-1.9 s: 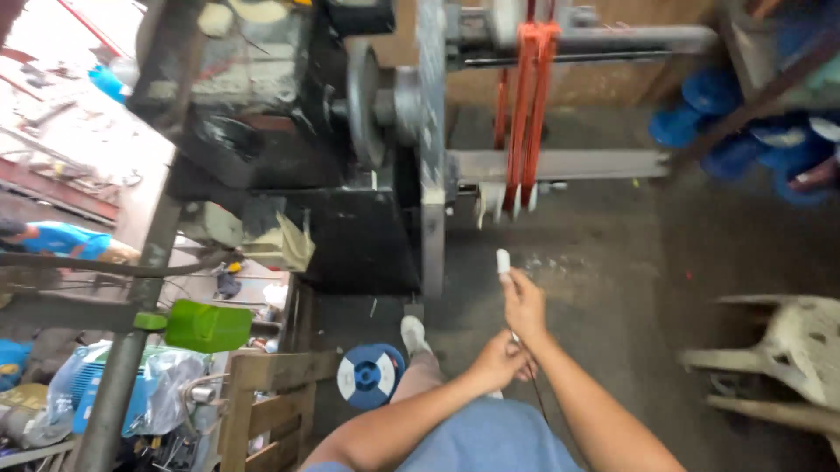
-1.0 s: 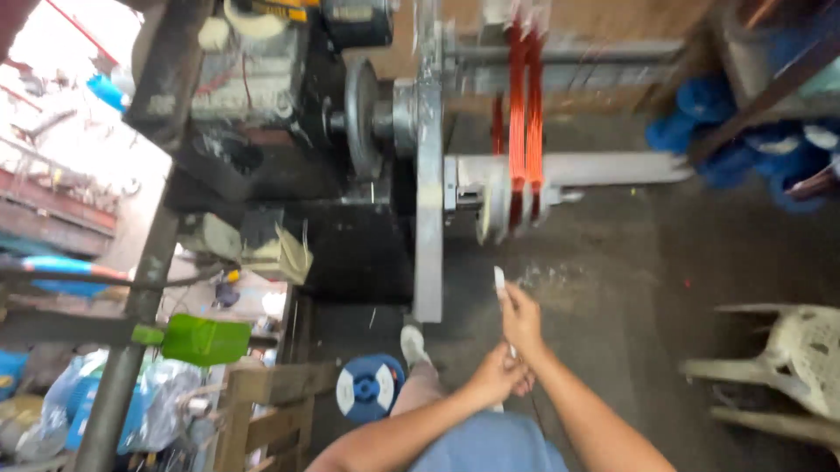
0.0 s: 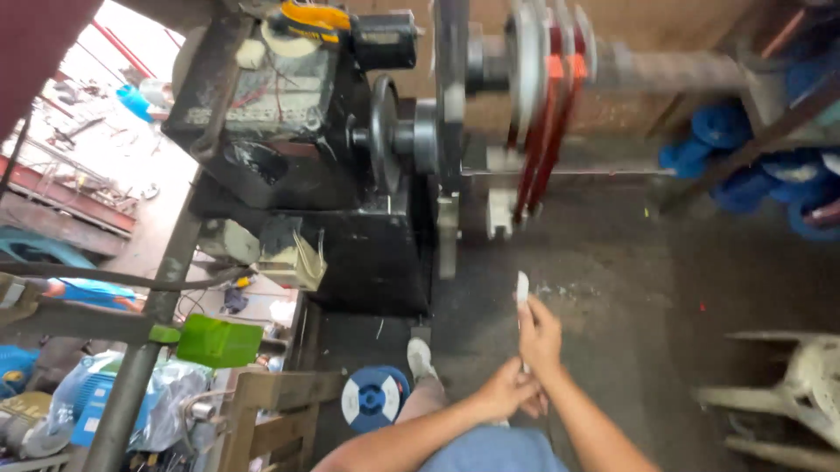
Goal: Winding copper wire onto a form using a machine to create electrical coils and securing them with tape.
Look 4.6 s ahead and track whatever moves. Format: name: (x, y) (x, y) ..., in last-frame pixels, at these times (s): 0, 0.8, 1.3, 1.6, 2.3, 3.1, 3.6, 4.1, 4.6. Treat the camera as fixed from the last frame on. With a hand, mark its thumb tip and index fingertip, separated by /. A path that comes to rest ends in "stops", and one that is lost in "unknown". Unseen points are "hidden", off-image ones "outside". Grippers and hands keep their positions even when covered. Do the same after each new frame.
left hand: (541, 378)/(536, 375) (539, 374)/(537, 372) (537, 369)/(535, 367) (535, 368)/(535, 363) (533, 363)/(540, 361) (540, 362)/(548, 356) (536, 361)/(541, 361) (536, 367)/(539, 362) (532, 356)/(536, 360)
right hand: (517, 304)/(511, 297) (523, 299)/(517, 291) (515, 295)/(508, 288) (515, 296)/(509, 288) (519, 291)/(512, 285) (529, 289)/(521, 281) (522, 287)/(514, 279) (521, 295)/(513, 287) (525, 283)/(518, 275)

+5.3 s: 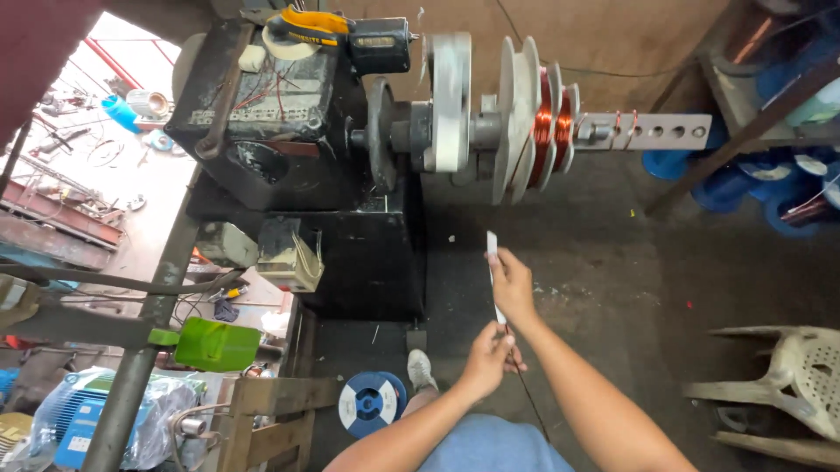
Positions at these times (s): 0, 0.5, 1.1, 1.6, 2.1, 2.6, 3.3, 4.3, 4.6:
white wire guide tube: (495, 278) (493, 322) (505, 307) (501, 306) (497, 317) (499, 310) (491, 321) (502, 324) (492, 307)
thin copper feed wire: (530, 399) (532, 407) (534, 418) hidden hidden hidden hidden hidden hidden
left hand: (512, 338)/(511, 341) (505, 366)/(509, 378) (530, 384)/(530, 361) (531, 394)/(532, 407) (518, 388)/(521, 391) (522, 379)/(526, 378) (519, 379)/(523, 383) (521, 363)/(521, 364) (519, 359)/(517, 354)
right hand: (493, 257)/(485, 256) (494, 309)/(488, 302) (507, 296)/(497, 289) (502, 301)/(494, 294) (492, 306)/(485, 302) (495, 298)/(486, 294) (491, 302)/(482, 296) (493, 295)/(485, 288) (495, 292)/(484, 289)

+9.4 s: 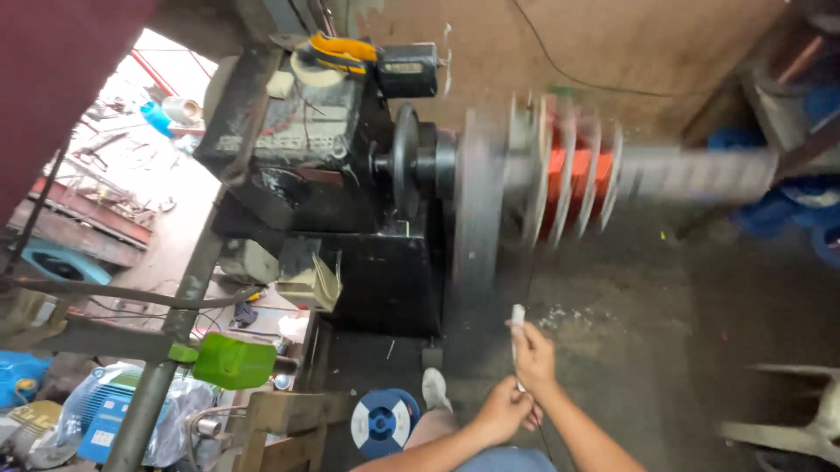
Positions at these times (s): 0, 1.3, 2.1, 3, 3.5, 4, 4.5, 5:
thin copper feed wire: (542, 437) (541, 433) (560, 451) (553, 450) (551, 446) (554, 455) (555, 458) (539, 445)

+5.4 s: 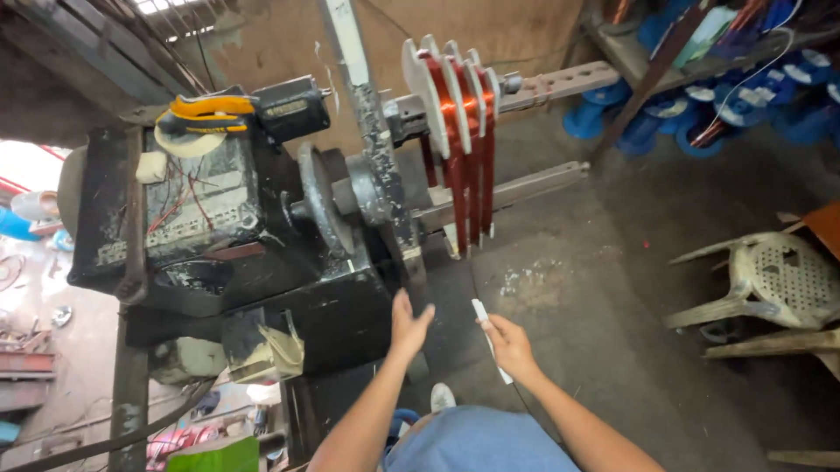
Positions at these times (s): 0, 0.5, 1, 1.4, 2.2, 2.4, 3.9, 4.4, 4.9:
white wire guide tube: (492, 341) (495, 329) (495, 331) (496, 330) (503, 326) (504, 323) (546, 293) stops
thin copper feed wire: (522, 400) (523, 394) (520, 391) (518, 388) hidden hidden (510, 283) stops
left hand: (433, 307)/(406, 293) (436, 306)/(425, 306) (250, 374)/(263, 372) (336, 353)/(335, 340) (154, 181)/(133, 193) (158, 203)/(152, 203) (452, 179)/(456, 160) (459, 186)/(453, 163) (461, 191)/(449, 165)
right hand: (486, 321)/(478, 317) (490, 312)/(484, 307) (489, 311)/(483, 313) (490, 312)/(483, 310) (492, 311)/(484, 314) (493, 311)/(484, 314) (492, 142)/(484, 150) (457, 170)/(462, 175) (460, 169)/(462, 172)

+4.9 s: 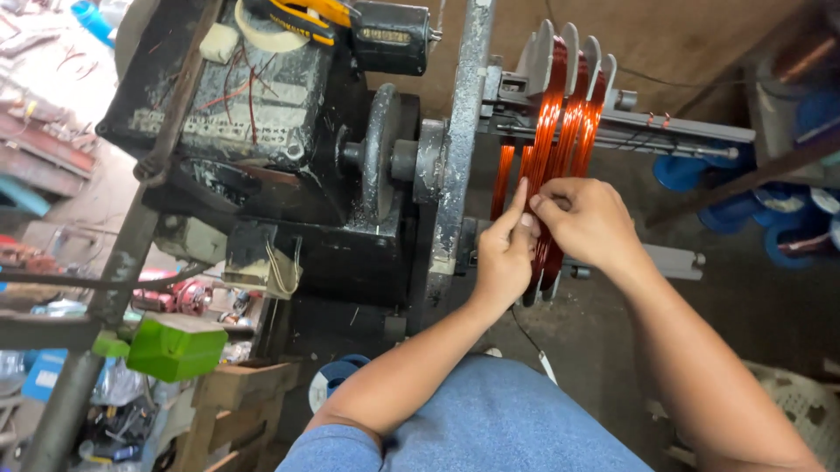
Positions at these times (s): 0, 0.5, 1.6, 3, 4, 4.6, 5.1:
metal winding form with copper coils: (558, 157) (558, 156) (558, 159) (558, 150) (552, 175) (536, 160) (540, 156)
left hand: (523, 219)/(525, 186) (538, 204)/(528, 183) (534, 208)/(534, 181) (531, 208)/(530, 193) (529, 217)/(520, 192) (594, 224)/(550, 188) (584, 222)/(567, 184)
right hand: (536, 201)/(535, 203) (556, 192)/(559, 199) (548, 182)/(551, 177) (328, 126)/(325, 118) unknown

